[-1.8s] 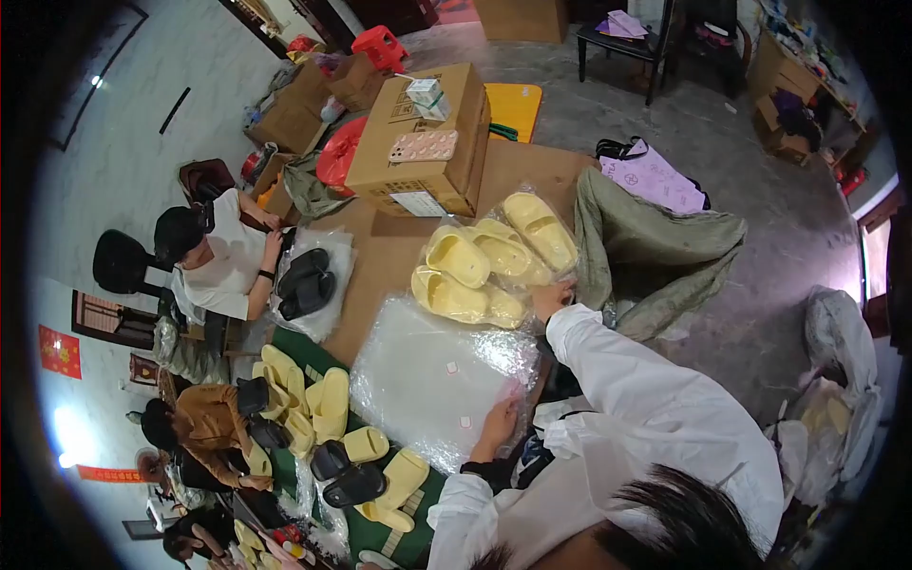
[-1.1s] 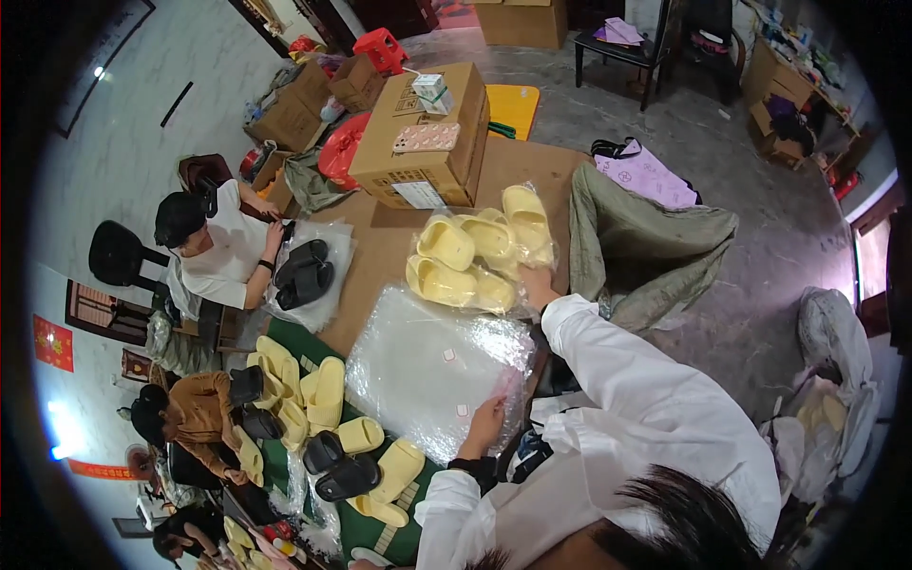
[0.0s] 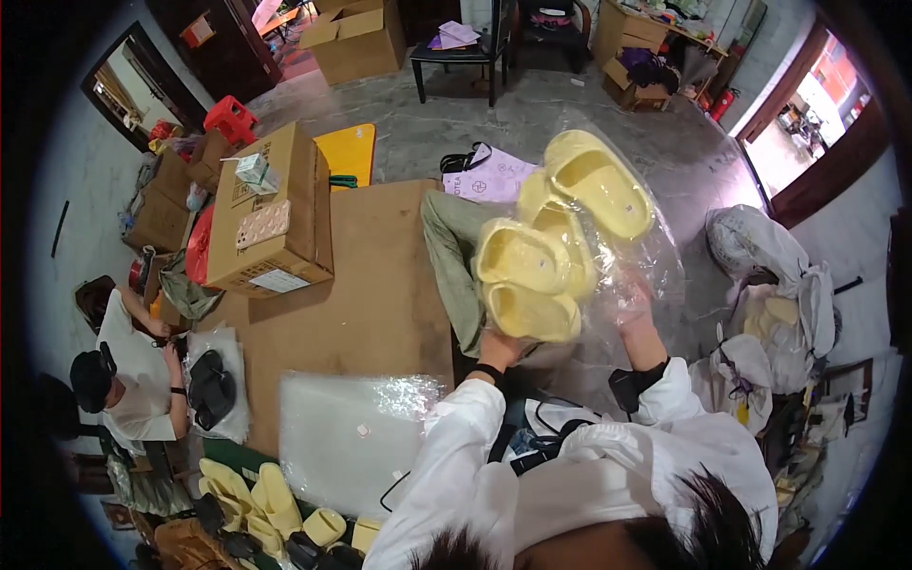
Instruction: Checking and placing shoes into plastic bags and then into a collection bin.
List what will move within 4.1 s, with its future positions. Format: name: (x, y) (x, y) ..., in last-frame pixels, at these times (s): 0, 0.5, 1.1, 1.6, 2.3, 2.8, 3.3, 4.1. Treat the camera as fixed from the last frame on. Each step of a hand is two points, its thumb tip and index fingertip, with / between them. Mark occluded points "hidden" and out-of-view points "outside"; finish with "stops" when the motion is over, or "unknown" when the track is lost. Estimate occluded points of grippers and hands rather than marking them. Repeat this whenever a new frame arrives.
bunch of bagged yellow slippers: (570, 238) (519, 230) (516, 296) (510, 304) (508, 308) (497, 322) (497, 301) (497, 301)
left hand: (516, 339)/(514, 322) (503, 367)/(507, 363) (518, 364)/(534, 355) (505, 370)/(531, 357) (502, 372)/(533, 355) (466, 375)/(455, 351) (379, 520)/(348, 533) (342, 514)/(321, 501)
right hand: (625, 270)/(615, 261) (576, 277)/(571, 270) (559, 295)/(546, 282) (548, 311)/(549, 306) (530, 340)/(534, 339) (466, 312)/(463, 307) (417, 456)/(403, 456) (436, 456)/(420, 444)

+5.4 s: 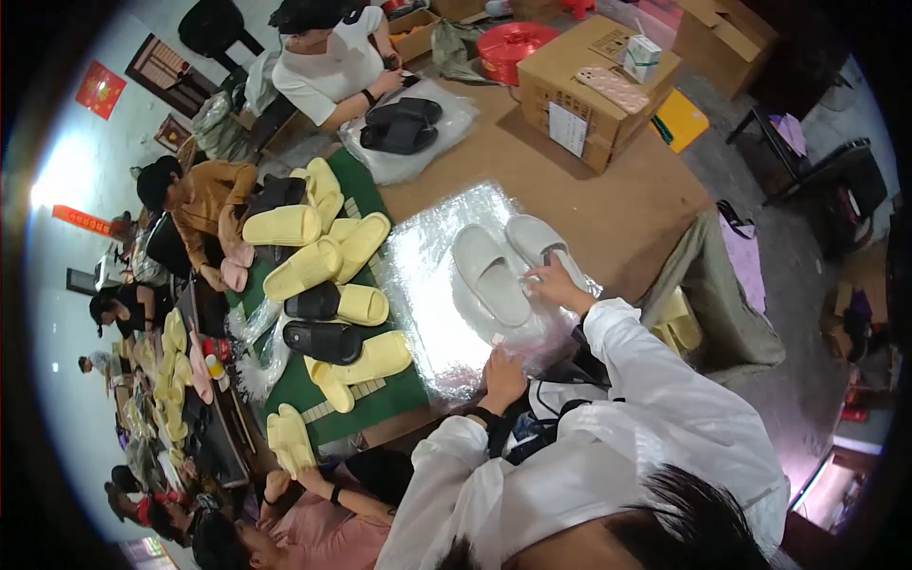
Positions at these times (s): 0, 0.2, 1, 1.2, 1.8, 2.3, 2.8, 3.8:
pair of grey slippers: (516, 266) (508, 261) (561, 306) (553, 344) (533, 334) (521, 303) (511, 276) (502, 262)
clear plastic bag: hidden hidden (462, 286) (466, 282) (465, 285) (473, 271) (483, 251) (501, 273)
left hand: (520, 372)/(518, 351) (518, 376)/(521, 352) (485, 355)/(487, 328) (486, 339)/(473, 312) (469, 318)/(464, 297) (501, 327)/(514, 301) (501, 322)/(516, 294) (505, 338)/(494, 294)
right hand: (529, 287)/(527, 278) (500, 283)/(497, 274) (585, 316)/(571, 301) (579, 355)/(565, 344) (532, 351)/(530, 336) (521, 331)/(525, 316) (514, 317)/(522, 302) (514, 280)/(516, 269)

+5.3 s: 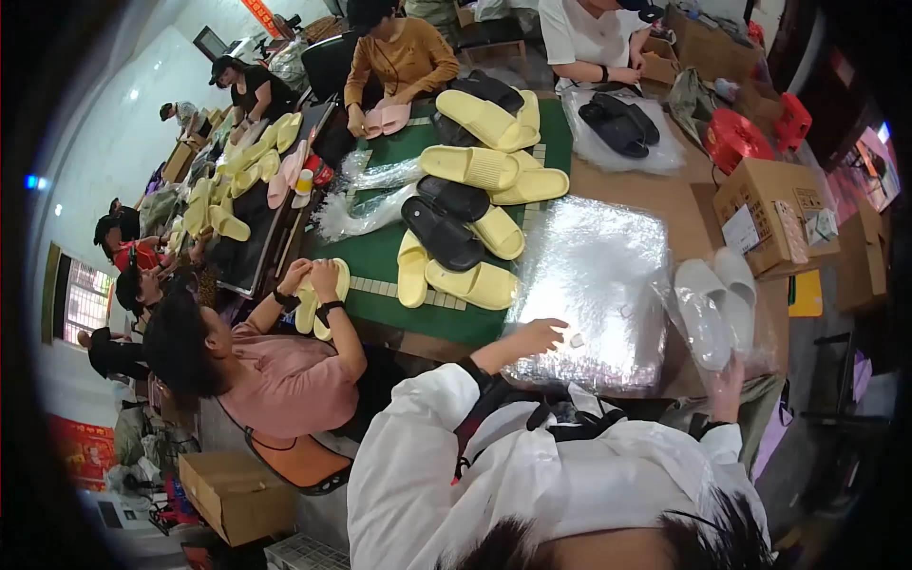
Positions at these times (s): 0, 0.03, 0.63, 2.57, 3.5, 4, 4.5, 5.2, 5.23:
pair of grey slippers: (715, 306) (716, 310) (710, 328) stops
pair of black slippers: (446, 219) (446, 219) (448, 218) (612, 272) (657, 317) (644, 380) (625, 383) stops
clear plastic bag: (714, 315) (715, 317) (710, 337) (713, 346) stops
left hand: (560, 341)/(568, 330) (549, 333)/(556, 324) (466, 236)/(439, 209) (574, 338)/(579, 330) (569, 353)/(586, 337) (569, 347)/(583, 327) (575, 299)/(576, 297) (586, 303)/(586, 303) (586, 305)/(587, 303)
right hand: (720, 357)/(726, 342) (721, 362)/(731, 345) (717, 373)/(735, 373) (605, 351)/(607, 346) (675, 330)/(676, 318) (661, 393)/(659, 380) (652, 391)/(641, 377) (648, 396)/(640, 384) (648, 396)/(640, 386)

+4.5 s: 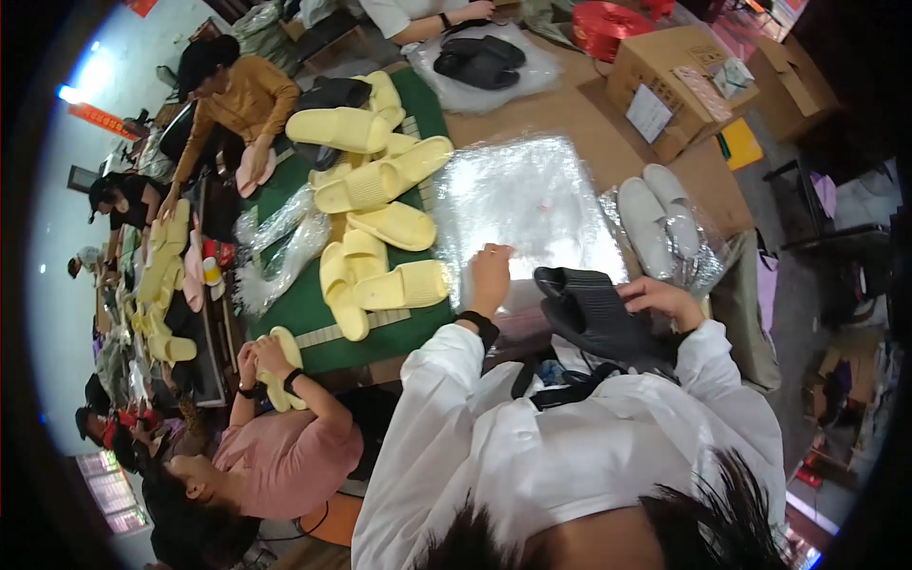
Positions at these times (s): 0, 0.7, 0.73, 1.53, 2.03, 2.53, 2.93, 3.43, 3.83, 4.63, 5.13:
pair of black slippers: (598, 318) (606, 317) (606, 316) (597, 314) (614, 291) (592, 266) (570, 216) (542, 197) (542, 233) (575, 229) (576, 220)
clear plastic bag: (517, 235) (525, 227) (525, 226) (524, 228) (524, 226) (546, 223) (551, 208) (533, 211) (547, 244) (576, 244) (582, 231)
left hand: (508, 256)/(509, 252) (522, 254)/(522, 253) (523, 255)/(523, 253) (523, 264)/(525, 256) (552, 268)/(552, 247) (566, 288)/(580, 255) (575, 303)/(599, 268) (596, 299)/(603, 262) (555, 241)/(555, 221) (598, 260)/(594, 239) (590, 272)/(576, 239)
right hand: (629, 312)/(611, 302) (627, 316)/(614, 308) (628, 317)/(615, 309) (621, 310)/(613, 303) (617, 289)/(617, 286) (596, 278)/(600, 267) (567, 245)/(574, 225) (530, 214)/(531, 197) (599, 270)/(616, 248) (617, 232)/(593, 235) (616, 216)/(609, 216)

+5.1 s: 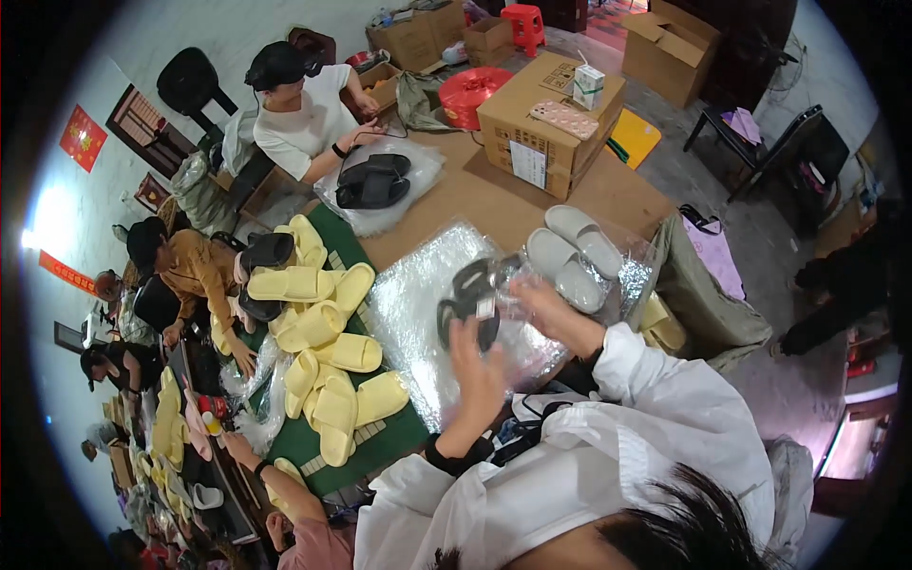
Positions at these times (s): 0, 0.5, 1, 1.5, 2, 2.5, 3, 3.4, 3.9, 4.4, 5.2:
pair of black slippers: (477, 301) (548, 227) (558, 227) (553, 234) stops
pair of yellow slippers: (321, 403) (321, 403) (321, 403) (321, 403) (316, 409) (307, 399) (315, 386) (359, 354) (467, 318) (472, 318) (462, 313)
clear plastic bag: (487, 308) (556, 238) (564, 233) (567, 243) stops
left hand: (494, 345)/(472, 321) (483, 392)/(475, 382) (482, 397)/(477, 382) (488, 398)/(481, 380) (358, 397)/(326, 407) (318, 392)/(288, 393) (327, 390)/(316, 376) (373, 355)/(358, 344) (483, 339)/(474, 326) unknown
right hand: (511, 282)/(509, 283) (595, 220)/(592, 219) (614, 215)/(608, 213) (537, 285)/(532, 265) (503, 386)/(483, 377) (504, 386)/(486, 373) (511, 390)/(498, 372) (506, 386)/(493, 368) (531, 359)/(530, 355) (461, 327)/(467, 312) (463, 331)/(456, 316)

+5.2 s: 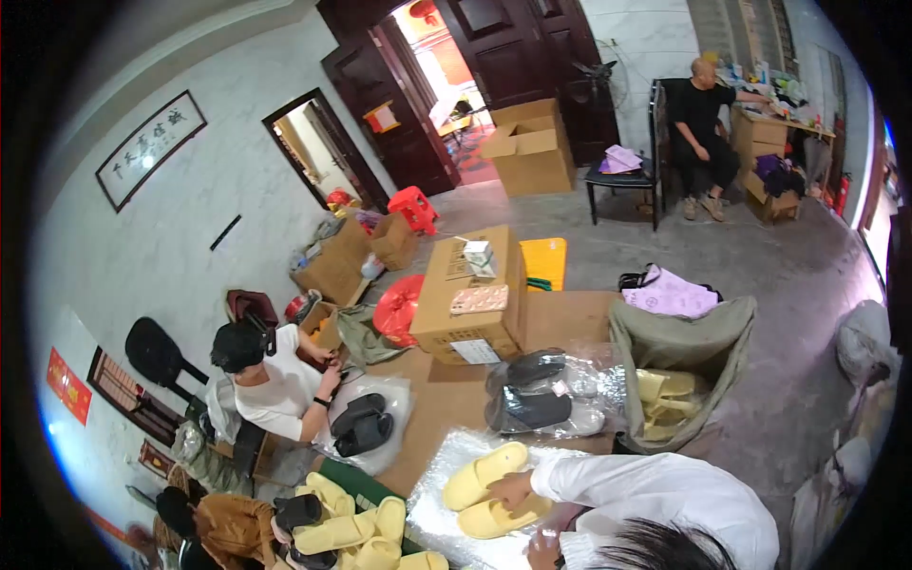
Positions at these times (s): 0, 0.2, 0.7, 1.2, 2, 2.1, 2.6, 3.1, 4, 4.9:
pair of yellow slippers: (496, 494) (496, 492) (490, 501) (545, 504) (553, 498) (546, 496) (517, 494) (480, 494) (528, 506) (507, 470)
clear plastic bag: hidden hidden hidden hidden (481, 502) (487, 504) (512, 498) (504, 503) (536, 506) (519, 479)
right hand: (506, 506)/(493, 498) (512, 509)/(492, 500) (503, 514)/(493, 507) (550, 498)/(549, 499) (546, 506)/(548, 503) (541, 509)/(541, 504) (526, 519)/(519, 508) (486, 514)/(472, 499) (569, 463)/(569, 463) (530, 450)/(524, 441)

